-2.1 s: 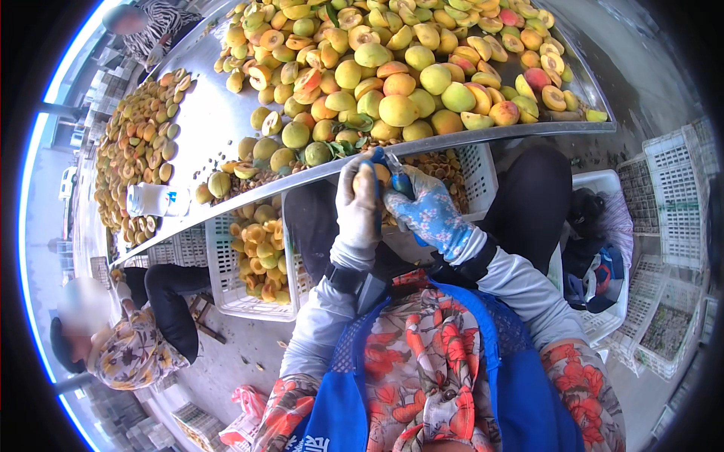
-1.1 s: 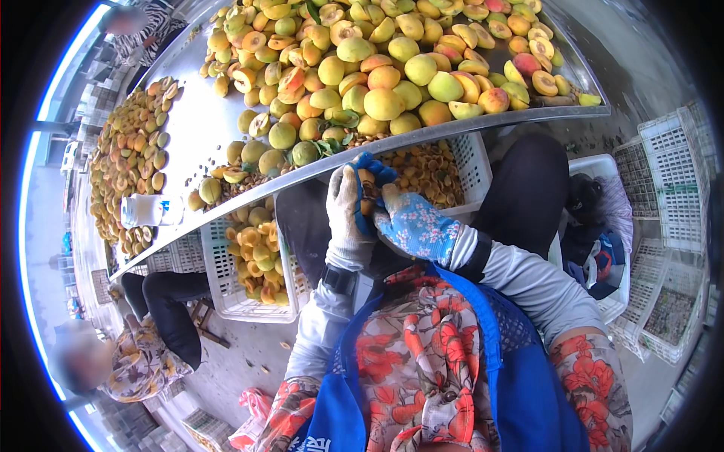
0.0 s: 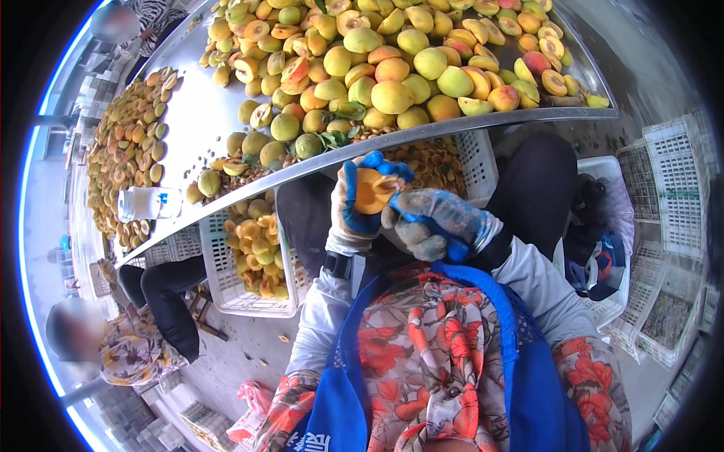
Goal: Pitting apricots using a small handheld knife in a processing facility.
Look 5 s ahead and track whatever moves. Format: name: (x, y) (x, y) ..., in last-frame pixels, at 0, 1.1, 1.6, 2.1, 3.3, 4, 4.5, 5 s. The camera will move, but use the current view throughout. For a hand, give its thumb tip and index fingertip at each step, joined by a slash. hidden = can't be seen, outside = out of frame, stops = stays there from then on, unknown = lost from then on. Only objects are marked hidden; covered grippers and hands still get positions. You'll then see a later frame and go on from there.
blue-handled pitting knife: (424, 226) (399, 177) (378, 190) (380, 193) (387, 212) (432, 203) (437, 167) (433, 164)
yellow-green apricot half: (285, 127) (319, 159) (356, 181) (360, 184) (364, 189) (367, 178) hidden hidden
small yellow apricot half: (261, 116) (261, 116) (261, 116) (261, 116) (261, 116) (261, 116) (261, 116) (268, 103)
left hand: (342, 170)/(374, 160) (285, 142)/(329, 130) (334, 163)/(369, 155) (329, 156)/(371, 153) (344, 172)/(371, 165) (328, 156)/(371, 148) (240, 180)/(223, 164) (278, 114)/(275, 102)
right hand: (403, 197)/(398, 220) (397, 193)/(399, 175) (372, 207)/(385, 185) (373, 211)/(383, 195) (369, 220)/(373, 213) (421, 177)/(409, 197) (427, 177)/(439, 169) (423, 176)/(433, 164)

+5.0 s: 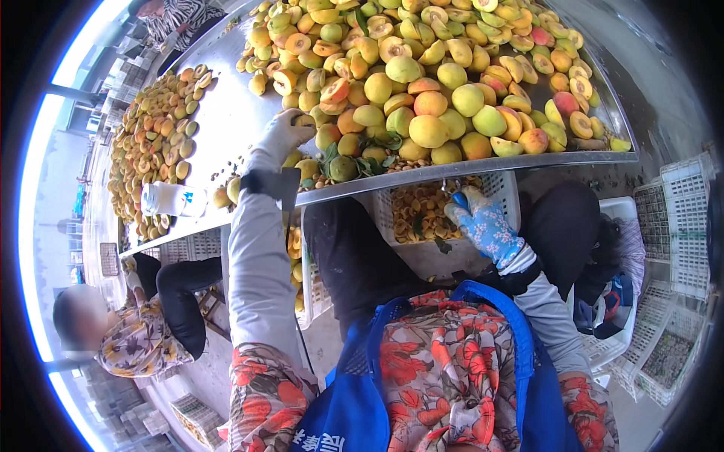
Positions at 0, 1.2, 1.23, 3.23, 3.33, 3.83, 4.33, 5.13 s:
blue-handled pitting knife: (458, 198) (405, 234) (406, 234) (465, 233) (465, 224) (461, 206) (427, 211) (413, 230)
small yellow apricot half: (303, 122) (392, 217) (392, 217) (349, 220) hidden hidden hidden hidden
large yellow apricot half: (429, 131) (429, 131) (429, 131) (429, 131) (429, 131) (424, 125) (400, 198) (401, 216)
left hand: (310, 132)/(308, 120) (365, 197)/(393, 181) (364, 198)/(390, 181) (320, 204)/(319, 188) (296, 208)/(272, 191) (435, 141)/(413, 101) (381, 173)/(404, 160) (371, 195)/(395, 174)
right hand: (448, 209)/(458, 198) (395, 245)/(405, 238) (395, 245)/(403, 241) (451, 206)/(448, 219) (448, 211)/(451, 220) (458, 204)/(468, 202) (423, 225)/(429, 210) (404, 240)/(414, 230)

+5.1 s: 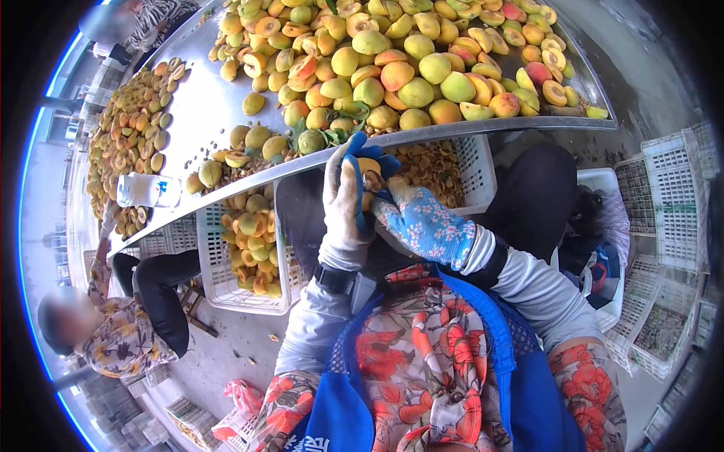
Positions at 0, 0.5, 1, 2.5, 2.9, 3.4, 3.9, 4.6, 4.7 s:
blue-handled pitting knife: (384, 197) (401, 235) (398, 237) (434, 205) (440, 190) (426, 202) (375, 194) (358, 221) (359, 224)
large yellow apricot half: (369, 181) (363, 177) (361, 179) (385, 171) (246, 240) hidden hidden hidden hidden
greenish apricot half: (210, 173) (210, 173) (210, 173) (210, 173) (210, 173) (204, 171) (197, 168) (215, 120) (219, 112)
orange apricot half: (222, 155) (222, 155) (222, 155) (222, 155) (222, 155) (266, 164) (330, 179) (344, 212) (344, 216)
left hand: (337, 160)/(362, 141) (348, 168)/(361, 146) (352, 169)/(359, 149) (350, 146)/(389, 137) (227, 232)/(233, 218) (225, 157)/(226, 149) (318, 199)/(323, 168) (308, 198)/(348, 186) (311, 200)/(353, 188)
right hand: (374, 207)/(385, 198) (368, 207)/(369, 224) (363, 208)/(363, 221) (427, 176)/(413, 195) (433, 202)/(443, 196) (417, 214)/(425, 201) (353, 192)/(355, 181) (352, 237)/(369, 218) (352, 239)/(370, 218)

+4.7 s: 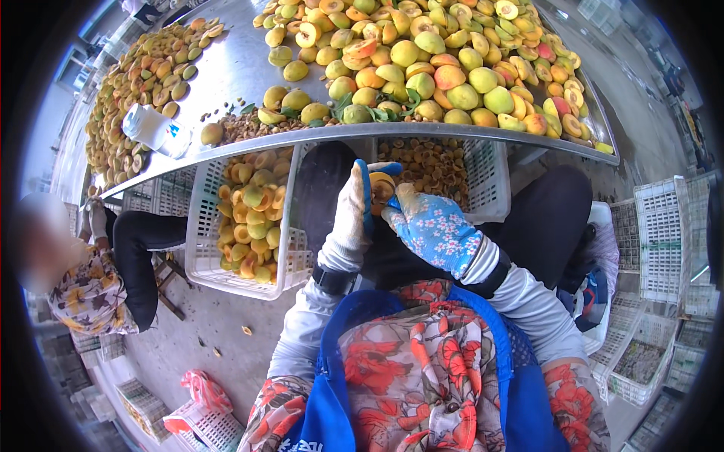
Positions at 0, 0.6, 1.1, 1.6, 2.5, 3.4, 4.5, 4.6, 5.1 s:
blue-handled pitting knife: (394, 202) (390, 208) (393, 212) (407, 234) (456, 202) (435, 199) (412, 191) (412, 191) (407, 206)
orange apricot half: (380, 192) (375, 195) (377, 186) (382, 187) (415, 172) hidden hidden hidden hidden
yellow-green apricot half: (296, 102) (296, 102) (296, 102) (296, 102) (296, 102) hidden (402, 173) (403, 177) (406, 187)
left hand: (356, 164)/(391, 168) (337, 164)/(387, 164) (350, 171)/(380, 155) (363, 159)/(393, 171) (406, 143)/(418, 158) (312, 102)/(294, 99) (374, 144)/(407, 145) (381, 146)/(409, 149) (388, 147)/(414, 170)
right hand: (386, 215)/(403, 200) (383, 223)/(395, 209) (378, 213)/(383, 221) (378, 211)/(384, 227) (445, 176)/(432, 192) (428, 206)/(431, 198) (404, 202)/(421, 189) (404, 202)/(422, 186) (402, 214)/(415, 201)

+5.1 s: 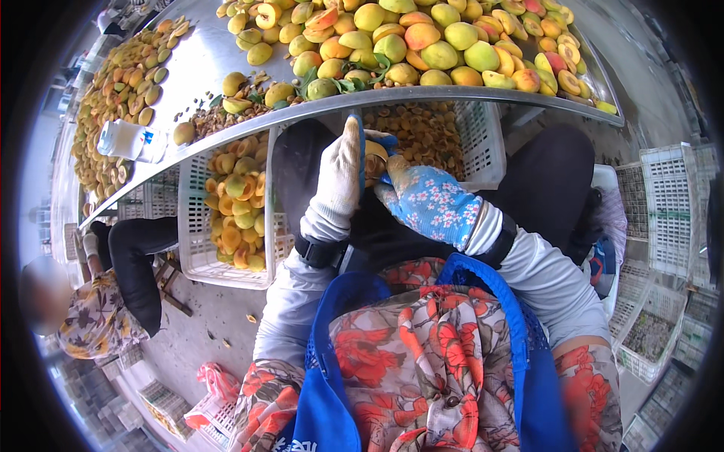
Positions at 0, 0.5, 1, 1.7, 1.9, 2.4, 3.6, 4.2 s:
blue-handled pitting knife: (385, 181) (386, 176) (416, 196) (466, 153) (449, 139) (433, 141) (419, 149) (412, 172)
yellow-green apricot half: (374, 162) (377, 153) (387, 147) (418, 133) (418, 141) (378, 145) hidden hidden
yellow apricot half: (236, 105) (236, 105) (236, 105) (236, 105) (236, 105) (236, 105) (241, 92) (379, 138)
left hand: (351, 119)/(388, 140) (346, 115)/(389, 128) (361, 117)/(396, 125) (389, 102)/(420, 119) (392, 106)/(423, 126) (351, 115)/(388, 129) (233, 97)/(233, 81) (373, 123)/(388, 111)
right hand: (379, 190)/(394, 174) (375, 187)/(383, 177) (389, 169)/(389, 190) (456, 120)/(446, 134) (426, 142)/(434, 133) (424, 153)/(433, 128) (401, 164)/(407, 150) (391, 152)/(386, 152)

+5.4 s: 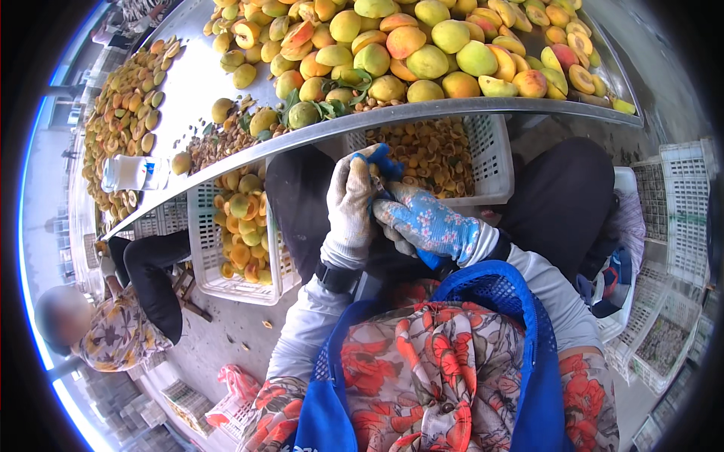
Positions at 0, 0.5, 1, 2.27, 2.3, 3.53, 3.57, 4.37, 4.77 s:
blue-handled pitting knife: (396, 217) (416, 224) (442, 167) (375, 179) (375, 181) (386, 203) (385, 204) (416, 226) (422, 212)
yellow apricot half: (372, 172) (384, 176) (268, 203) hidden hidden hidden hidden hidden hidden
yellow-green apricot half: (223, 110) (223, 110) (223, 110) (353, 170) (356, 171) (380, 180) (379, 181) (385, 179) (400, 166)
left hand: (359, 160)/(378, 149) (364, 155)/(396, 152) (243, 190)/(259, 175) (323, 137)/(368, 139) (327, 138)/(370, 141) (359, 153)/(384, 153) (361, 153)/(387, 156) (368, 153)/(390, 154) (382, 139)/(407, 144)
right hand: (375, 208)/(374, 213) (390, 195)/(388, 220) (426, 168)/(433, 158) (365, 197)/(382, 177) (366, 198)/(383, 177) (377, 205)/(379, 195) (378, 209)/(379, 204) (387, 197)/(387, 220) (404, 180)/(400, 200)

